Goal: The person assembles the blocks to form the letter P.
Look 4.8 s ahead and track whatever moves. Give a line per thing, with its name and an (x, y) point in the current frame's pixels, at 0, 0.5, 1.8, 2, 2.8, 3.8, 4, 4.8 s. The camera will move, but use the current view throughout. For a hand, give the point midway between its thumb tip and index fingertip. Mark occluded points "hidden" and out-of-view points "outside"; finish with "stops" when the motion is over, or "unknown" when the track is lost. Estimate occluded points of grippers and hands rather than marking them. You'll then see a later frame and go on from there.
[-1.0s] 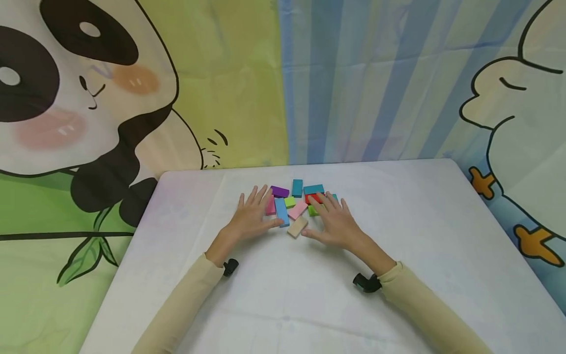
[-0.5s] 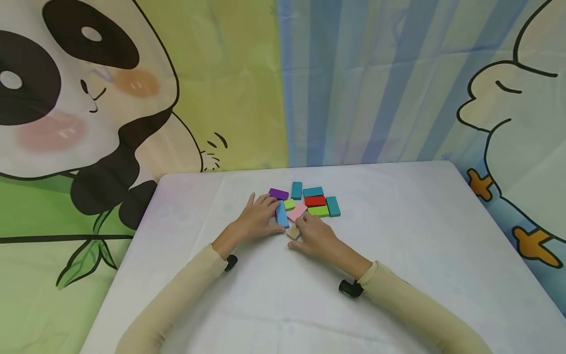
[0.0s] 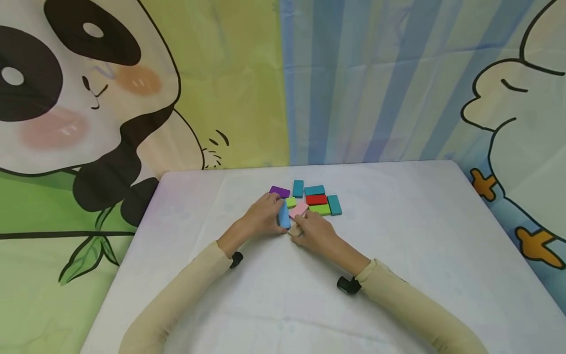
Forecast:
long light blue block: (284, 215) (225, 239) (198, 270) stops
beige wooden block: (295, 228) (282, 227) (205, 237) stops
left hand: (283, 216) (224, 239) (196, 272) (194, 272) (193, 272) (192, 272) (193, 271) (198, 258)
right hand: (291, 233) (278, 231) (203, 244) (203, 246) (201, 246) (202, 238) (202, 238) (253, 205)

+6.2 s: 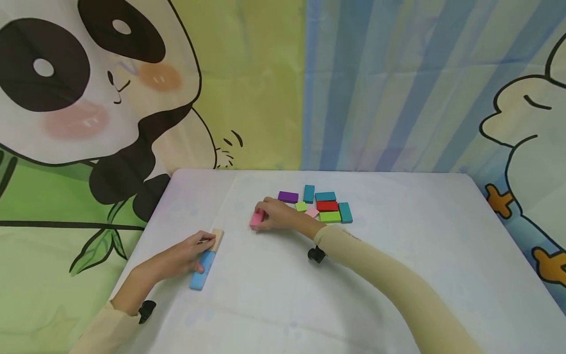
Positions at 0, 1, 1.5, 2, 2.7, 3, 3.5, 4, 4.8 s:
bright pink block: (256, 219) (222, 219) stops
teal block: (325, 197) (325, 197) (325, 197) (325, 197) (323, 195) (326, 192) (331, 193) (331, 191) (239, 196)
right hand: (252, 222) (217, 222) (218, 225) (222, 220) (317, 195) (321, 194) (328, 194) (328, 190) (235, 198)

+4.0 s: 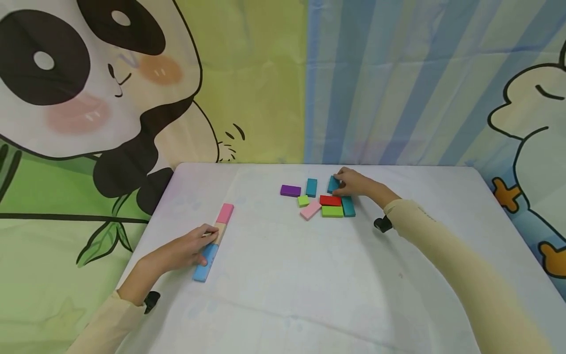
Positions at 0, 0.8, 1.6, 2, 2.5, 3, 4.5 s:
teal block: (333, 185) (241, 190) (231, 195) (230, 194) (228, 198) (232, 195) (232, 195)
purple block: (290, 191) (290, 191) (290, 191) (290, 191) (290, 191) (290, 191) (255, 178)
right hand: (331, 184) (237, 192) (226, 198) (226, 199) (226, 199) (276, 191) (253, 180)

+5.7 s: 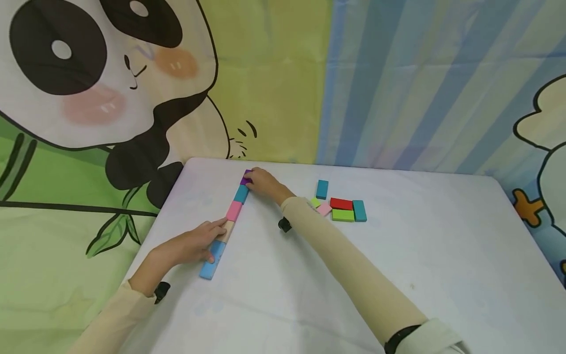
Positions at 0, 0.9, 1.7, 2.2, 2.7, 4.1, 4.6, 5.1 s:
teal block: (359, 210) (359, 210) (359, 210) (362, 212) (364, 211) (275, 181) (262, 177) (261, 178)
right hand: (243, 181) (244, 179) (340, 200) (354, 210) (359, 209) (273, 182) (261, 182) (259, 183)

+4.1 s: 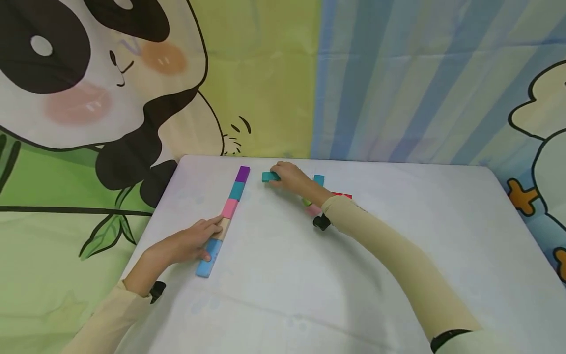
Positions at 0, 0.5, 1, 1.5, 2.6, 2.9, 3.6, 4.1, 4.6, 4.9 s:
teal block: (270, 177) (257, 174) stops
red block: (343, 195) (343, 195) (343, 195) (343, 195) (339, 194) (314, 188) (275, 185) stops
right hand: (268, 179) (256, 178) (255, 180) (292, 175) (337, 196) (312, 191) (271, 189) (270, 188) (317, 197) (335, 213)

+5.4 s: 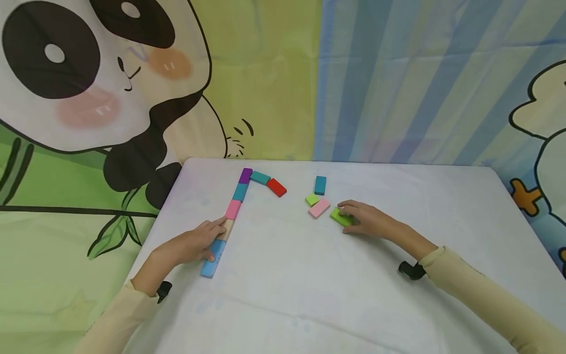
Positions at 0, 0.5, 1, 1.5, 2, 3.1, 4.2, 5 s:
lime green rectangular block: (341, 217) (342, 223) (302, 210) (287, 205) stops
pale pink block: (319, 208) (319, 208) hidden hidden hidden hidden (311, 225) (281, 229)
right hand: (340, 225) (340, 226) (299, 215) (284, 210) (283, 208) (288, 205) (310, 224) (280, 229)

